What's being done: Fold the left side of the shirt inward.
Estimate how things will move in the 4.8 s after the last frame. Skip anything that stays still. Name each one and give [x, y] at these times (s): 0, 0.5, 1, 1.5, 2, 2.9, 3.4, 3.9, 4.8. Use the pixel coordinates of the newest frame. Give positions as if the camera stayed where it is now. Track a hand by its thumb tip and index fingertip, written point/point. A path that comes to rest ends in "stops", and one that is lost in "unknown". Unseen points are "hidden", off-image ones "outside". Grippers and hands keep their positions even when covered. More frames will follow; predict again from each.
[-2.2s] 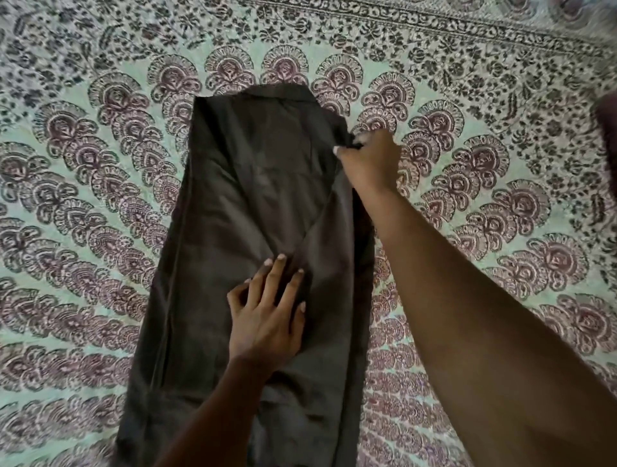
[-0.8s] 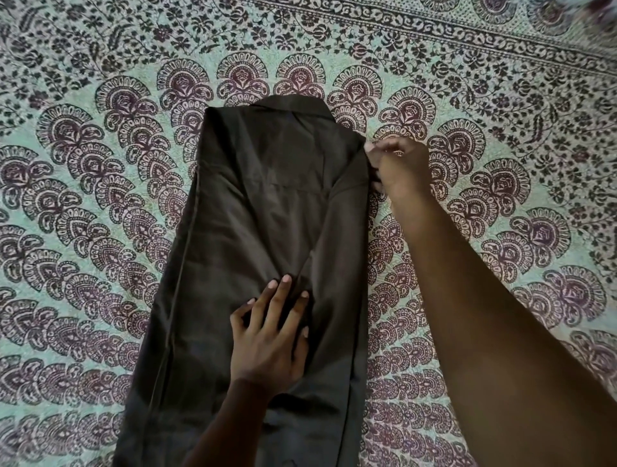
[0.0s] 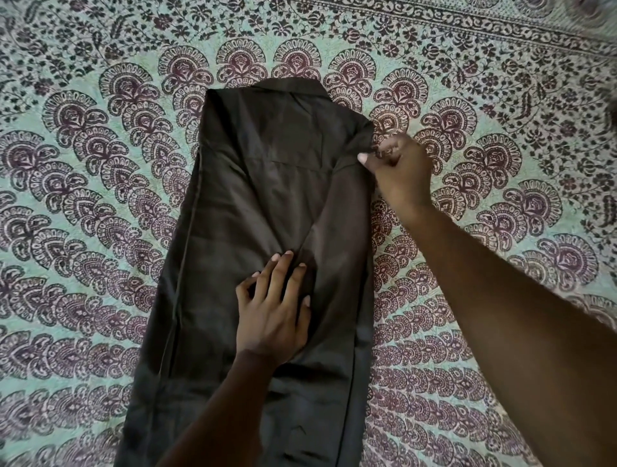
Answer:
dark brown button-up shirt: [272, 279] [273, 286] [272, 280] [271, 270] [280, 255] [280, 249] [278, 254] [276, 270] [272, 291]
left hand: [303, 299]/[296, 268] [316, 240]/[306, 219] [309, 231]/[296, 231] [328, 194]/[318, 178] [352, 163]/[361, 169] [359, 134]/[372, 133] [331, 180]/[332, 174] [340, 195]/[322, 188] [324, 236]/[308, 214]
right hand: [360, 157]/[378, 152] [350, 188]/[373, 167] [367, 194]/[386, 169] [352, 200]/[382, 184] [359, 208]/[372, 203] [355, 226]/[362, 204] [351, 219]/[364, 204] [347, 224]/[357, 211] [336, 337]/[373, 316]

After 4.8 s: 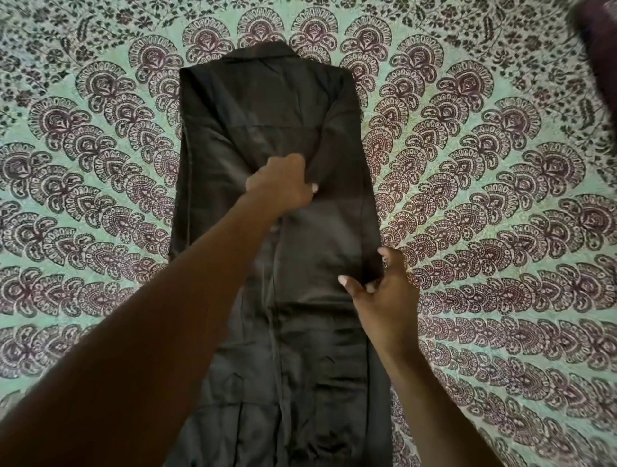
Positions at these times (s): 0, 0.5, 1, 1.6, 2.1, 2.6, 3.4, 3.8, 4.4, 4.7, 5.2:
dark brown button-up shirt: [278, 246] [277, 261] [278, 268] [278, 274] [278, 277] [277, 301] [273, 319] [274, 307] [276, 301] [272, 289] [276, 251]
left hand: [316, 185]/[298, 170] [308, 220]/[283, 196] [289, 226]/[274, 220] [290, 236]/[277, 215] [300, 257]/[289, 235] [298, 372]/[277, 355] outside/[296, 405] outside/[298, 401] outside/[292, 363] [310, 319]/[301, 288] [305, 270]/[285, 234]
right hand: [345, 275]/[377, 250] [356, 300]/[381, 268] [357, 306]/[378, 272] [356, 319]/[384, 271] [352, 341]/[391, 283] [349, 405]/[395, 343] [334, 409]/[321, 373] [327, 297]/[307, 267] [304, 259]/[290, 220] [322, 247]/[303, 220] [326, 202]/[302, 165]

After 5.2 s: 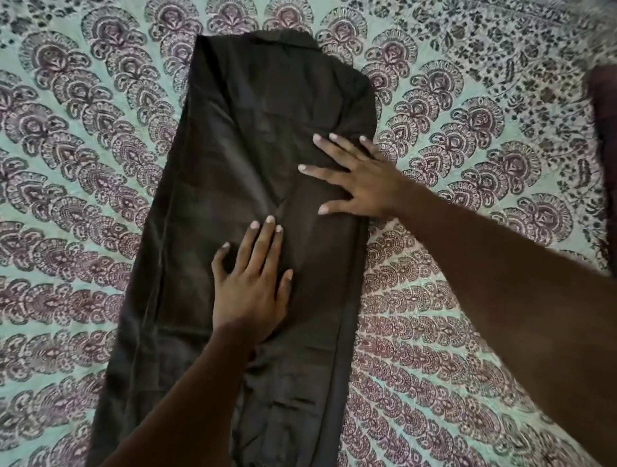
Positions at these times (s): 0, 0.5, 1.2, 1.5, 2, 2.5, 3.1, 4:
dark brown button-up shirt: [258, 246] [260, 229] [261, 228] [259, 225] [259, 230] [256, 224] [255, 223] [249, 284]
left hand: [285, 271]/[272, 230] [283, 273]/[271, 230] [284, 274]/[272, 233] [283, 274]/[271, 234] [283, 274]/[272, 235] [283, 275]/[272, 235] [284, 275]/[271, 235] [280, 290]/[276, 256]
right hand: [320, 206]/[304, 163] [319, 206]/[313, 159] [373, 122]/[353, 115] [345, 107]/[338, 99] [340, 106]/[352, 93] [311, 174]/[336, 136] [299, 189]/[303, 137] [311, 294]/[321, 248]

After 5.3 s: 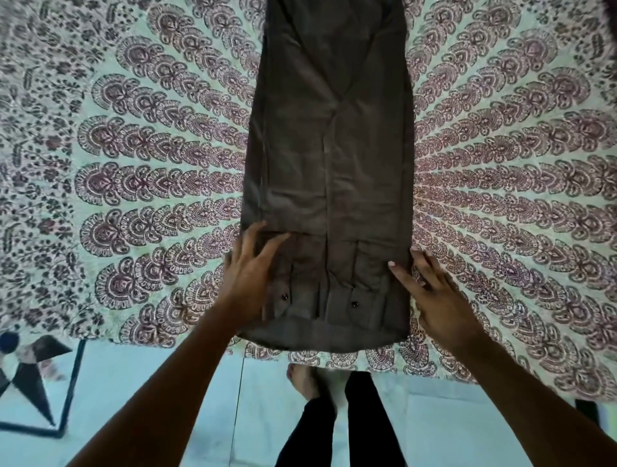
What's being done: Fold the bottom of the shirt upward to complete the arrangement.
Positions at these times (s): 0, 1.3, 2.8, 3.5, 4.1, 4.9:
dark brown button-up shirt: [330, 168] [332, 114] [330, 104] [333, 103] [333, 101] [339, 28]
left hand: [268, 270]/[284, 232] [270, 174]/[265, 177] [316, 180]/[300, 132] [317, 177]/[299, 131] [304, 184]/[290, 150] [254, 50]/[270, 45]
right hand: [430, 310]/[396, 259] [395, 167]/[399, 167] [352, 153]/[365, 125] [380, 147]/[404, 122] [385, 202]/[402, 173] [428, 53]/[426, 59]

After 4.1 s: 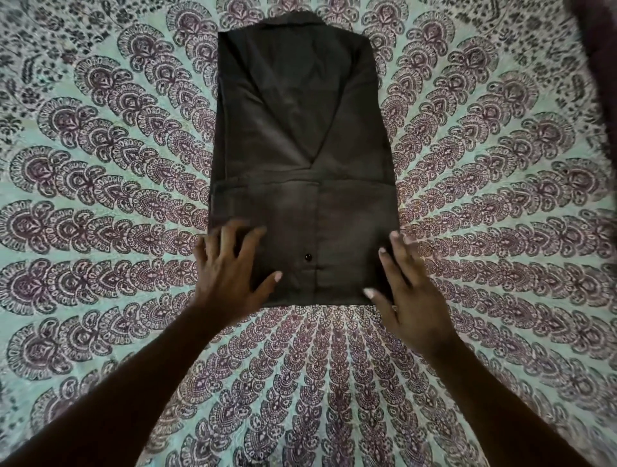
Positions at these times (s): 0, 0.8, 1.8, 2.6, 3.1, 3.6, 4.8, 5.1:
dark brown button-up shirt: [303, 173] [302, 106] [297, 83] [298, 87] [302, 65] [283, 63] outside outside
left hand: [277, 273]/[257, 231] [200, 138]/[220, 129] [285, 99]/[275, 61] [287, 111]/[274, 65] [272, 119]/[265, 119] [240, 142]/[248, 134] outside outside
right hand: [371, 284]/[387, 248] [409, 130]/[406, 132] [292, 79]/[309, 48] [326, 76]/[355, 42] [193, 36]/[246, 64] [242, 68]/[269, 42] outside outside

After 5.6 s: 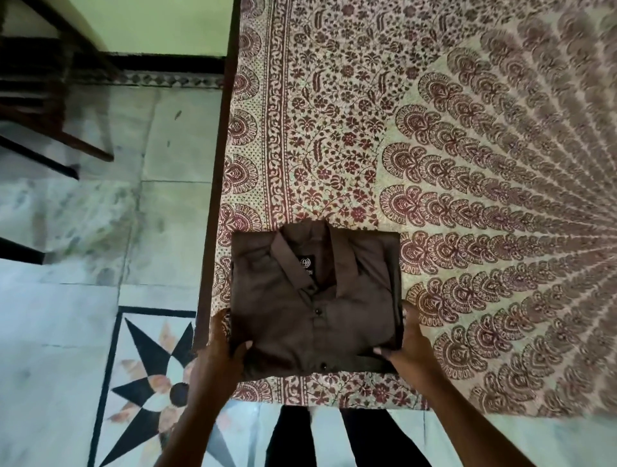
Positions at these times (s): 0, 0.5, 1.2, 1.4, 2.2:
left hand: [251, 344]/[228, 312] [258, 277]/[243, 259] [289, 337]/[266, 283] [295, 344]/[266, 282] [301, 344]/[275, 287]
right hand: [374, 351]/[396, 303] [371, 266]/[394, 240] [328, 336]/[358, 306] [339, 341]/[367, 307] [354, 324]/[378, 290]

